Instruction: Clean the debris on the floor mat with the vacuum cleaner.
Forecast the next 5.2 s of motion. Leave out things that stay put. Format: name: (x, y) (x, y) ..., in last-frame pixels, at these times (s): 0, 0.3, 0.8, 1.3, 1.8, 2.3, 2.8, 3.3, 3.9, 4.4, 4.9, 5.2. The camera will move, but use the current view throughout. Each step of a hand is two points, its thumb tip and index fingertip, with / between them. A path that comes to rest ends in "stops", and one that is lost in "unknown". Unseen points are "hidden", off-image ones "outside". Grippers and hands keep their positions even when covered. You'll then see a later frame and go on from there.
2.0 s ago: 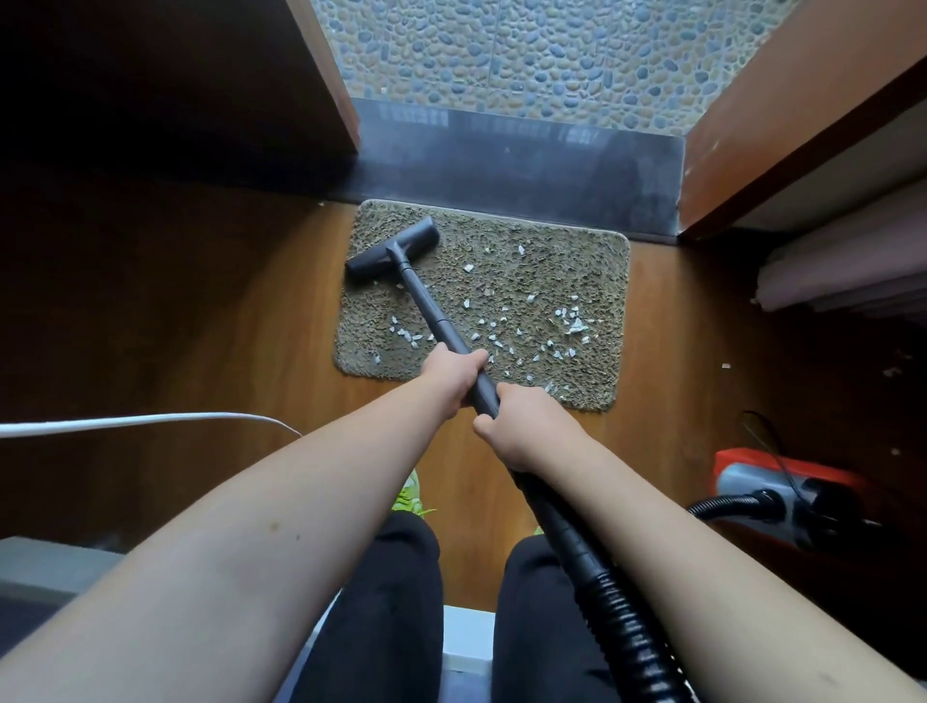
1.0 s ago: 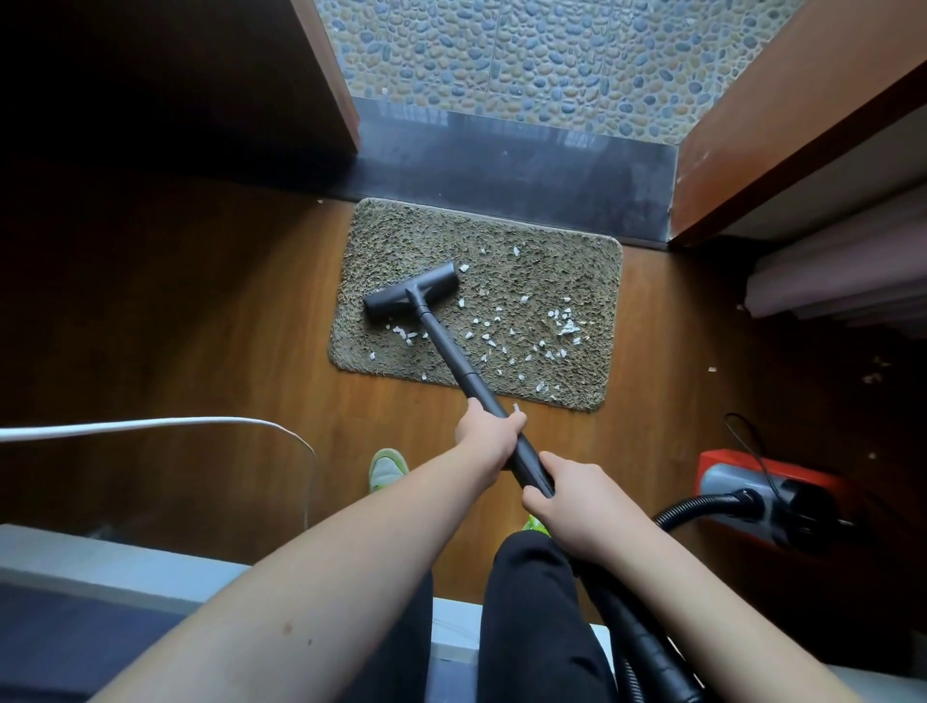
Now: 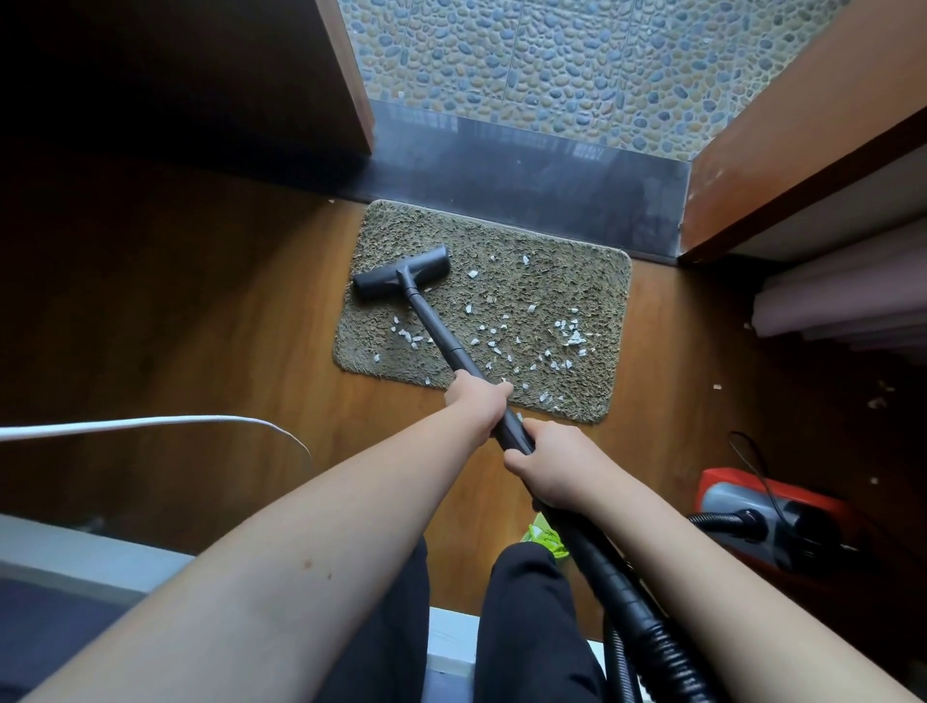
black vacuum wand with floor nozzle: (463, 365) (488, 386) (505, 410) (465, 386) (431, 374) (448, 393) (462, 413) (433, 362) (459, 397) (494, 420) (487, 418) (467, 399)
left hand: (505, 383)/(478, 385) (528, 409)/(501, 407) (550, 441)/(504, 420) (507, 413)/(475, 402) (479, 393)/(455, 395) (493, 415)/(465, 410) (503, 437)/(482, 436) (473, 380)/(455, 379) (495, 411)/(475, 408) (531, 445)/(503, 433) (525, 443)/(495, 430) (505, 420)/(480, 413)
right hand: (511, 450)/(520, 452) (540, 479)/(556, 483) (566, 517)/(577, 522) (519, 485)/(527, 487) (480, 459)/(492, 459) (499, 485)/(511, 487) (517, 514)/(527, 513) (475, 451)/(488, 449) (500, 483)/(513, 483) (552, 525)/(560, 524) (542, 523)/(547, 521) (518, 493)/(529, 495)

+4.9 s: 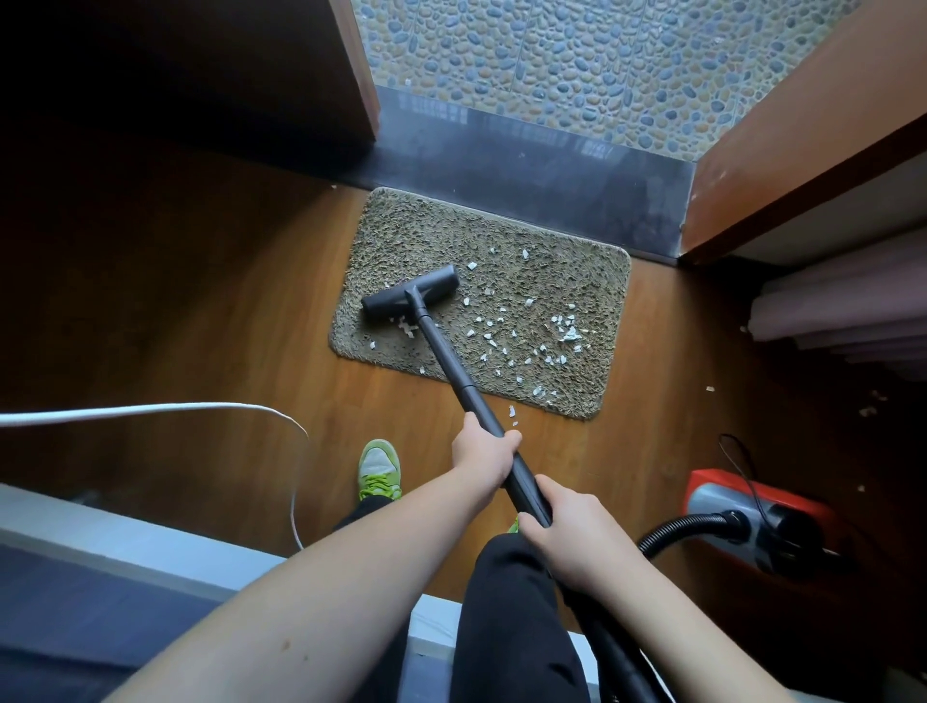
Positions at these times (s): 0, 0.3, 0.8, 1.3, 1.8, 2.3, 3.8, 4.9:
black vacuum wand with floor nozzle: (475, 406) (457, 386) (443, 373) (435, 370) (469, 406) (494, 436) (479, 448) (482, 454)
left hand: (512, 432)/(483, 419) (493, 409)/(469, 401) (483, 399)/(460, 390) (478, 393)/(457, 390) (506, 429)/(479, 419) (533, 466)/(504, 450) (517, 473)/(490, 459) (517, 477)/(497, 471)
right hand: (523, 510)/(529, 508) (501, 480)/(512, 482) (491, 469)/(503, 472) (481, 459)/(493, 460) (521, 506)/(526, 506) (544, 550)/(545, 543) (527, 559)/(538, 557) (524, 563)/(530, 556)

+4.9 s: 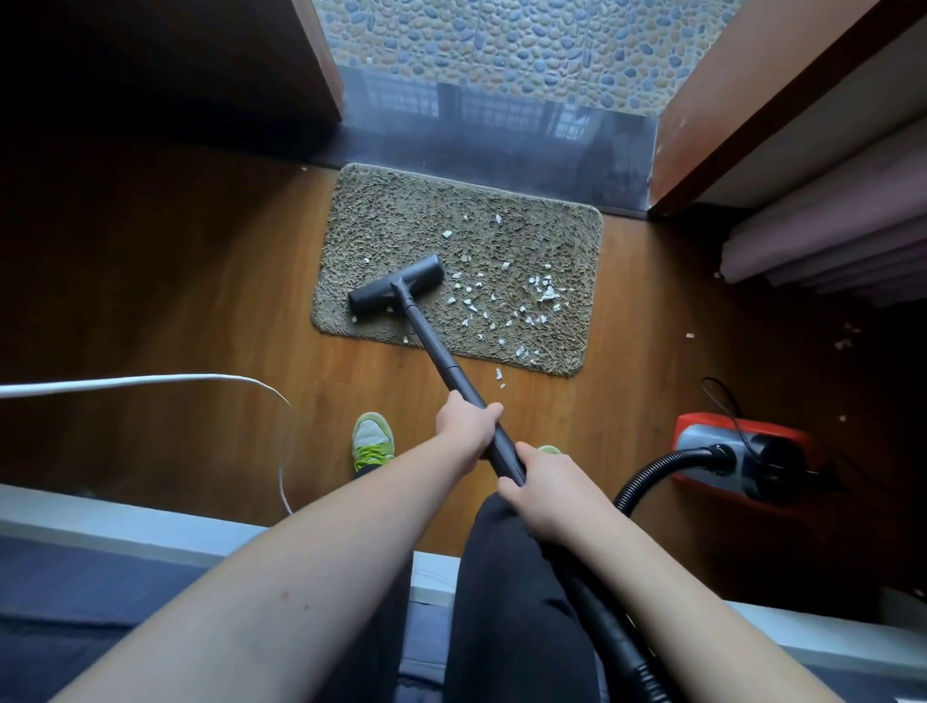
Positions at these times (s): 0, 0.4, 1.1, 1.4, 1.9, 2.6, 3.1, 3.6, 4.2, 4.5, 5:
black vacuum wand with floor nozzle: (459, 384) (494, 412) (568, 384) (571, 345) (505, 286) (469, 292) (529, 325) (486, 315) (458, 299) (467, 308) (512, 339)
left hand: (496, 407)/(477, 405) (530, 439)/(504, 428) (604, 415)/(574, 409) (607, 372)/(564, 364) (561, 308)/(501, 306) (525, 291)/(469, 305) (582, 333)/(523, 337) (525, 321)/(478, 327) (491, 304)/(451, 313) (508, 317)/(458, 322) (547, 347)/(497, 352)
right hand: (505, 474)/(511, 471) (543, 511)/(546, 505) (641, 483)/(645, 484) (644, 428)/(645, 430) (579, 350)/(572, 344) (555, 334)/(558, 331) (628, 375)/(625, 370) (561, 366)/(568, 362) (522, 356)/(531, 351) (538, 368)/(517, 340) (618, 414)/(600, 406)

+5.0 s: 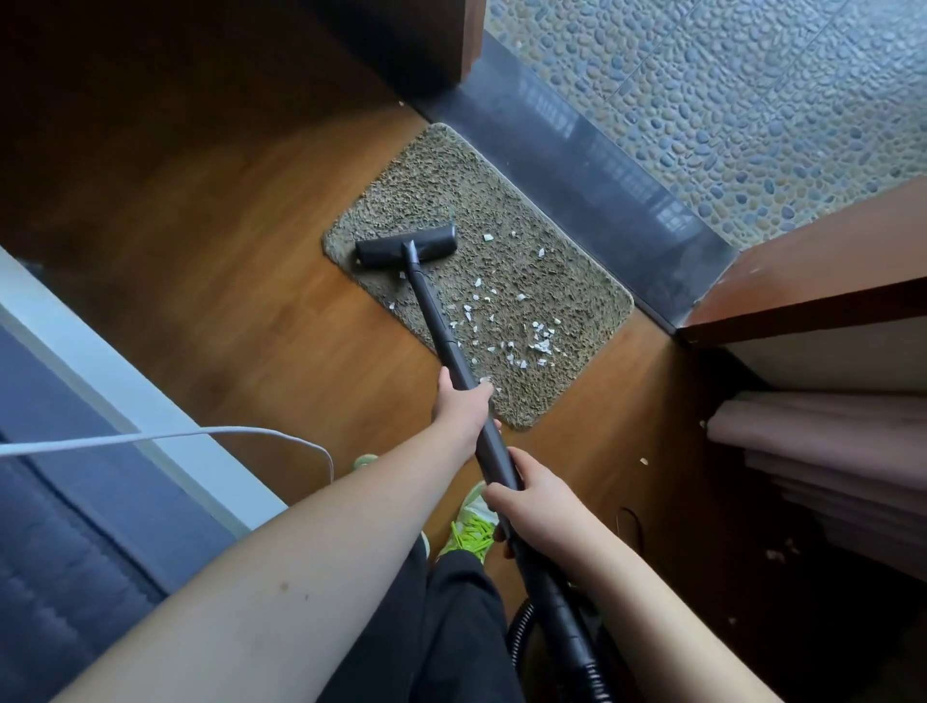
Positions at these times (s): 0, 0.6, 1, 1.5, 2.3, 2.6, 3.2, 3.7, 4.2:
black vacuum wand with floor nozzle: (455, 362) (457, 353) (449, 294) (447, 304) (459, 370) (431, 355) (431, 357) (466, 399) (482, 412)
left hand: (486, 390)/(444, 367) (480, 378)/(442, 359) (474, 320)/(442, 303) (477, 330)/(436, 314) (500, 395)/(454, 374) (470, 377)/(424, 363) (475, 374)/(431, 364) (505, 427)/(461, 405) (519, 446)/(475, 416)
right hand: (492, 491)/(484, 473) (487, 474)/(489, 464) (472, 399)/(473, 390) (475, 412)/(473, 398) (505, 506)/(501, 486) (481, 480)/(473, 462) (491, 474)/(485, 459) (524, 538)/(512, 511) (529, 563)/(519, 534)

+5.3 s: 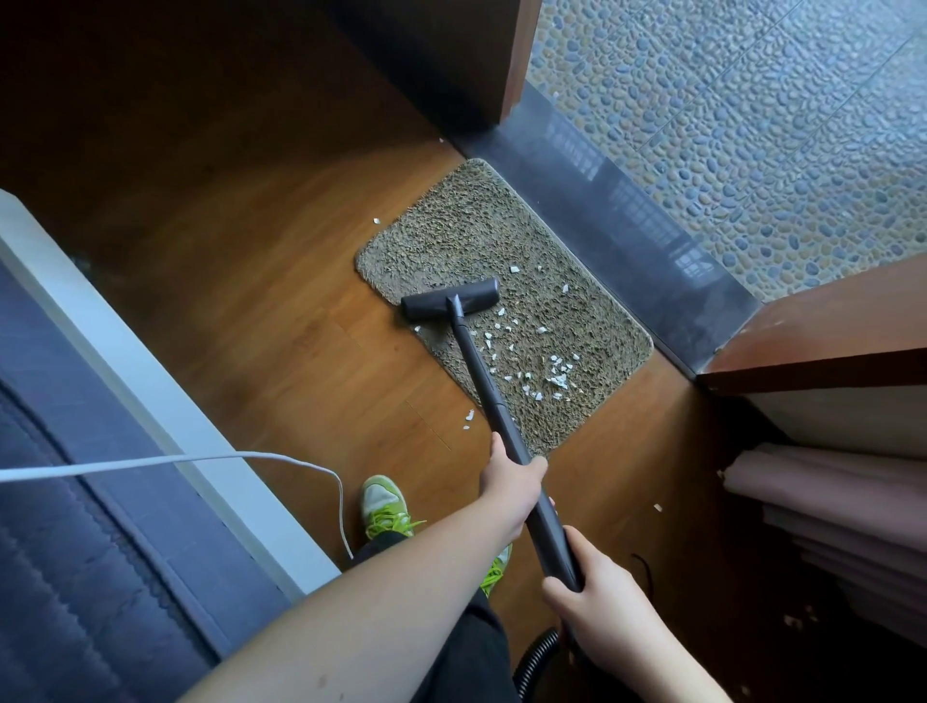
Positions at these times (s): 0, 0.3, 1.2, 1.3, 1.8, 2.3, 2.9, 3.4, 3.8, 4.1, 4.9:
black vacuum wand with floor nozzle: (504, 426) (508, 444) (479, 400) (483, 405) (502, 441) (531, 432) (538, 371) (530, 337) (537, 381) (543, 421) (555, 394)
left hand: (543, 459)/(496, 430) (540, 482)/(496, 448) (514, 421)/(469, 397) (515, 429)/(471, 403) (531, 479)/(489, 445) (565, 470)/(516, 434) (561, 403)/(519, 375) (552, 371)/(519, 351) (563, 421)/(516, 385) (568, 465)/(523, 422) (578, 436)/(532, 395)
right hand: (547, 579)/(542, 551) (545, 606)/(541, 574) (507, 534)/(513, 520) (516, 543)/(520, 531) (540, 604)/(536, 568) (556, 592)/(555, 555) (556, 503)/(563, 493) (533, 444)/(537, 434) (542, 506)/(552, 499) (548, 563)/(554, 546) (560, 524)/(569, 525)

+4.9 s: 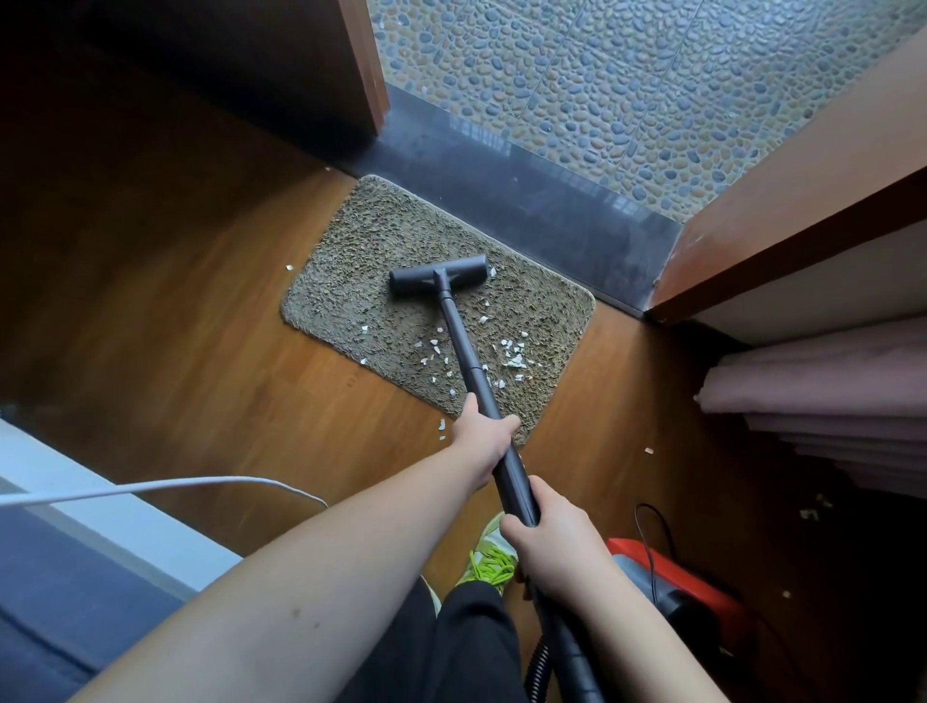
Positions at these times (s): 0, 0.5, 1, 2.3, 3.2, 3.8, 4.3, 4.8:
black vacuum wand with floor nozzle: (479, 387) (472, 358) (488, 407) (525, 376) (529, 413) (524, 436) (511, 394) (544, 468)
left hand: (520, 419)/(471, 392) (513, 384)/(470, 364) (532, 440)/(481, 411) (555, 408)/(513, 380) (566, 452)/(516, 416) (552, 474)/(506, 439) (548, 425)/(499, 397) (592, 515)/(533, 473)
right hand: (510, 518)/(518, 515) (496, 470)/(501, 464) (518, 544)/(523, 535) (549, 498)/(559, 499) (554, 555)/(557, 534) (551, 589)/(550, 545) (540, 526)/(548, 520) (578, 650)/(575, 595)

